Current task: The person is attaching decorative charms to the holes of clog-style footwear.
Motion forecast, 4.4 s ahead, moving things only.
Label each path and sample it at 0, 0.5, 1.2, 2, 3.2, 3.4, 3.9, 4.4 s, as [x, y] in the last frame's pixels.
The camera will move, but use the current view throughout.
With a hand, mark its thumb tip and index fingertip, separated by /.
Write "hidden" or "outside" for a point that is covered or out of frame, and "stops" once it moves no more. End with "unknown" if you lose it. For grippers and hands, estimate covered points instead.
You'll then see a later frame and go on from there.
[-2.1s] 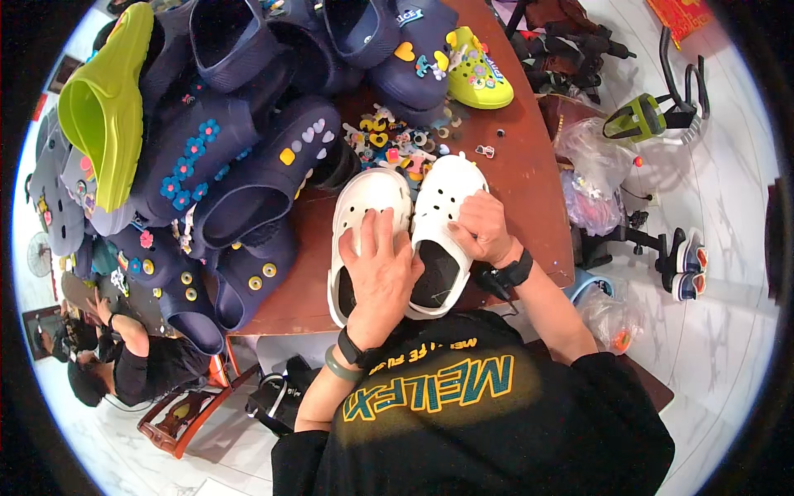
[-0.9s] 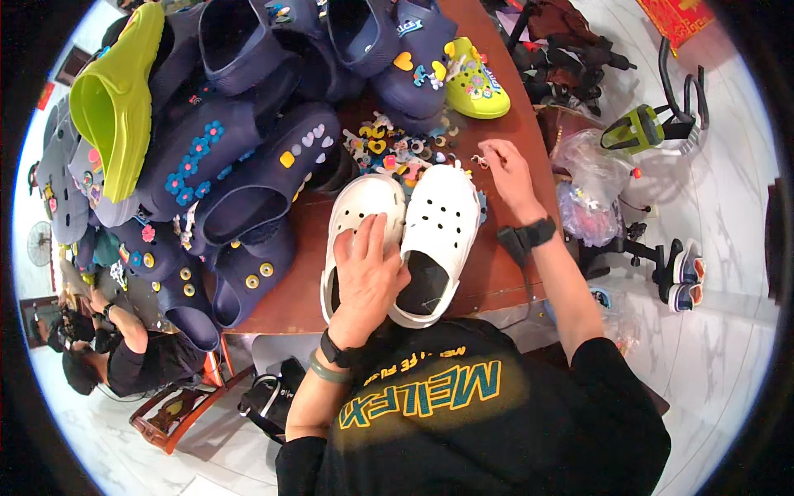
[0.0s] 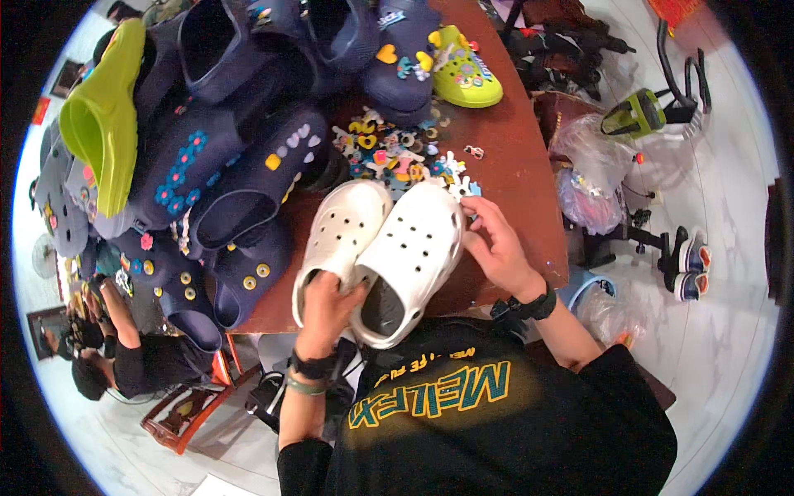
white clog: [407, 260] [403, 281] [405, 294] stops
blue "Alice" charm: hidden [475, 200] [484, 201] [338, 234] [339, 232] [342, 231] [345, 225] [345, 225]
left hand: [364, 287]/[356, 262] [359, 295]/[349, 270] [377, 276]/[370, 252] [378, 276]/[365, 258] [360, 256]/[370, 244] [362, 256]/[371, 245] [353, 252]/[363, 239] [349, 251]/[359, 238]
right hand: [465, 235]/[468, 202] [474, 210]/[471, 183] [487, 205]/[492, 191] [368, 220]/[359, 220] [383, 222]/[363, 226] [385, 224]/[363, 228] [474, 167]/[474, 161] [482, 149]/[481, 141]

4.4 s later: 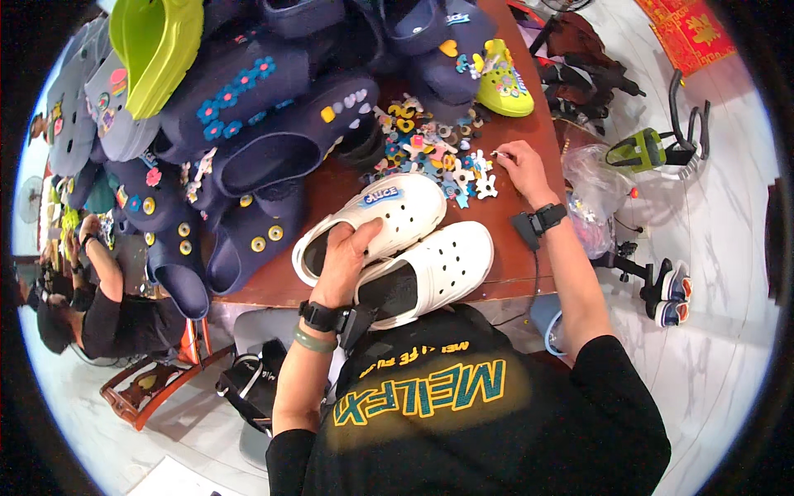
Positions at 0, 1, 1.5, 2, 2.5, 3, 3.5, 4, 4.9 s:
small red and black charm: [499, 154] [384, 220] [383, 221] [387, 219] [388, 220] [389, 220] [384, 219] stops
left hand: [375, 225]/[383, 216] [381, 240]/[393, 221] [382, 230]/[390, 219] stops
right hand: [502, 156]/[502, 149] [398, 217]/[410, 211] [397, 217]/[406, 208] [394, 220]/[400, 217] [398, 219]/[411, 208] [396, 218]/[406, 207] [400, 224]/[410, 209] [404, 218]/[404, 212] [398, 209]/[413, 206]

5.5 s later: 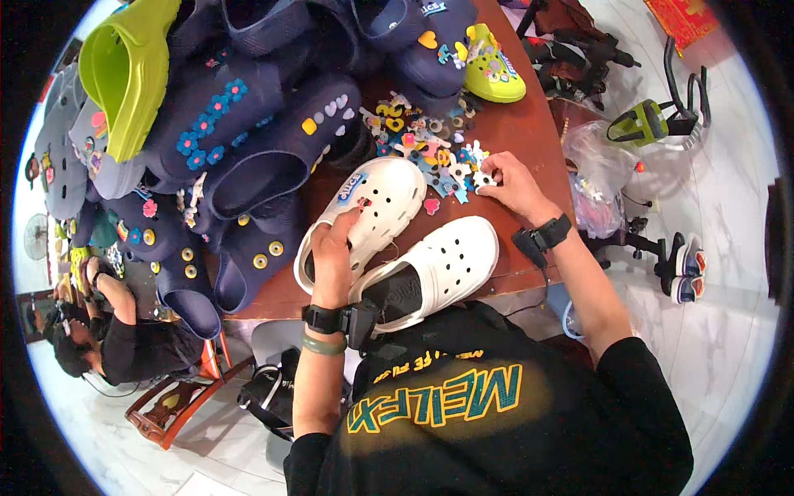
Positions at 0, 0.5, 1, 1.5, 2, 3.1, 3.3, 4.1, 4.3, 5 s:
white clog: [365, 219] [360, 221] [360, 229] [341, 218] [366, 213] [378, 212] [372, 216] stops
white and blue figure charm: [485, 179] [478, 155] [431, 202] [383, 200] [403, 189] [408, 186] [403, 194] [423, 210] [425, 203] [410, 188]
left hand: [352, 215]/[363, 211] [345, 204]/[366, 206] [348, 209]/[372, 211] [379, 221]/[375, 208] [399, 209]/[391, 197] [406, 206]/[397, 201] [403, 208]/[398, 194] [403, 209]/[401, 196] [399, 205]/[399, 197] [399, 206]/[395, 192]
right hand: [482, 190]/[484, 173] [481, 163]/[484, 146] [432, 210]/[427, 197] [390, 208]/[380, 194] [410, 199]/[411, 187] [414, 197]/[412, 184] [413, 205]/[406, 191] [426, 218]/[420, 206] [430, 215]/[425, 202] [410, 204]/[408, 186]

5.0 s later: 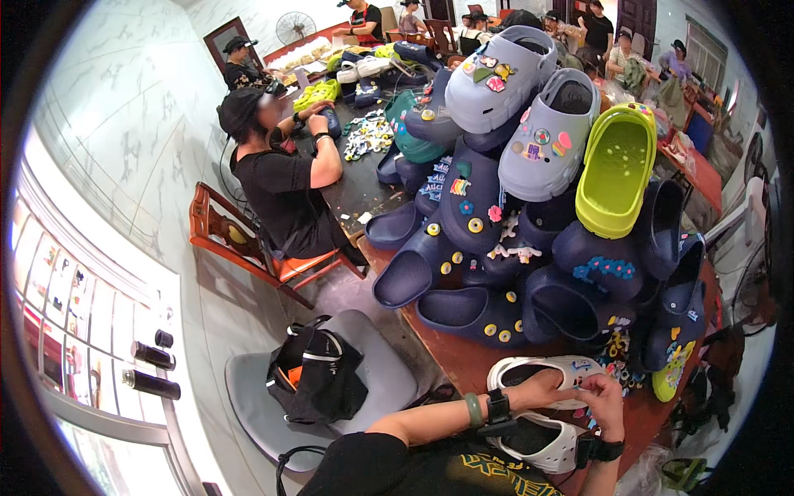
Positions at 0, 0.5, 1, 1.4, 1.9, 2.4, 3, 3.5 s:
white and blue figure charm: [583, 391] [578, 384] [588, 386] [578, 391] hidden hidden [620, 415] [623, 391]
left hand: [574, 394]/[575, 383] [572, 396]/[562, 389] [572, 389]/[567, 387] [570, 392]/[569, 390] [562, 396]/[569, 386] [557, 399]/[562, 394] [558, 388]/[562, 373] [569, 374]/[562, 377]
right hand: [574, 398]/[583, 388] [575, 397]/[587, 383] [574, 397]/[586, 386] [574, 408]/[579, 395] [553, 414]/[567, 395] [557, 407]/[569, 387] [615, 419]/[620, 413] [606, 407]/[611, 398]

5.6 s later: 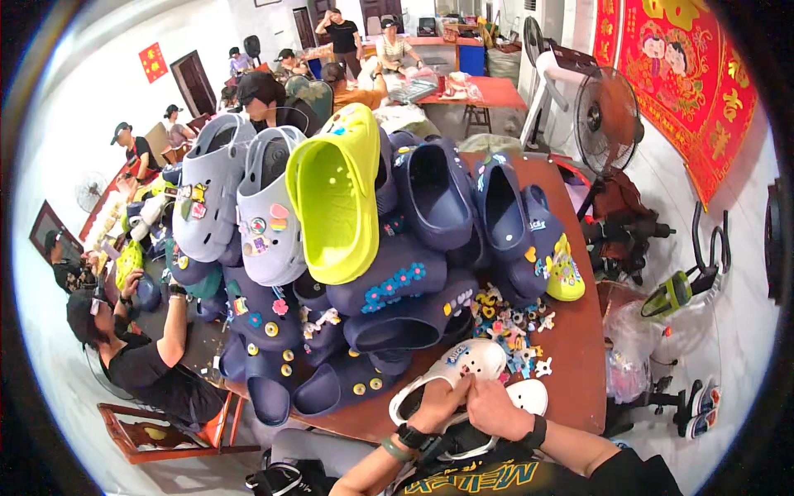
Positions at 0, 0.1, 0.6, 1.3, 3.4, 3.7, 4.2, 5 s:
small light blue charm: hidden hidden hidden hidden [524, 326] [530, 317] [495, 348] [486, 349]
left hand: [466, 375]/[464, 384] [471, 373]/[466, 379] [467, 376]/[464, 366] [468, 366]/[452, 381] [459, 383]/[459, 372] [464, 369]/[464, 365] [469, 379]/[466, 364] [474, 371]/[476, 361]
right hand: [471, 404]/[473, 393] [471, 398]/[473, 390] [486, 385]/[474, 375] [478, 378]/[475, 379] [529, 328]/[526, 322] [529, 320]/[529, 315] [495, 354]/[495, 348] [487, 355]/[488, 353]

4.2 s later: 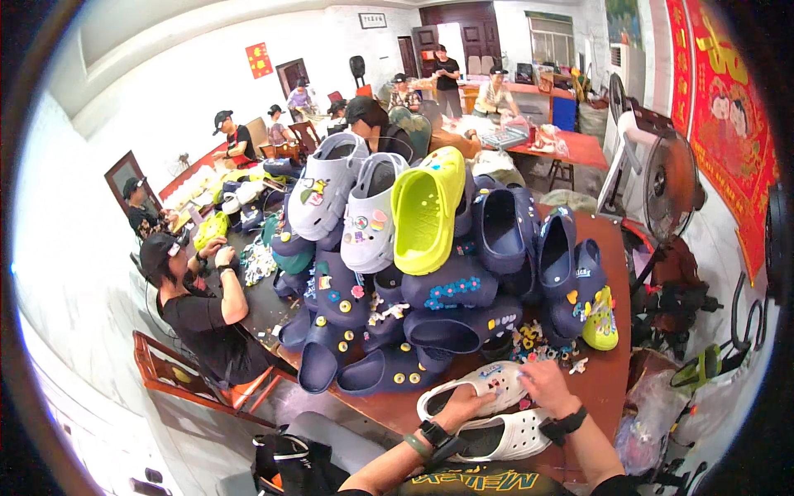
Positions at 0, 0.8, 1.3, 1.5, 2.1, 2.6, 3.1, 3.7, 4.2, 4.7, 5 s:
small light blue charm: [524, 373] [516, 372] [512, 373] [510, 376] [507, 378] [504, 383] [506, 380] [508, 381] [510, 382] stops
right hand: [522, 378]/[524, 373] [515, 378]/[516, 376] [516, 386]/[512, 378] [516, 388]/[510, 381] [513, 391]/[508, 383] [508, 379]/[511, 378] [509, 383]/[521, 368] [515, 386]/[525, 363] [507, 380]/[518, 363] [521, 388]/[512, 383] [524, 392]/[513, 389]

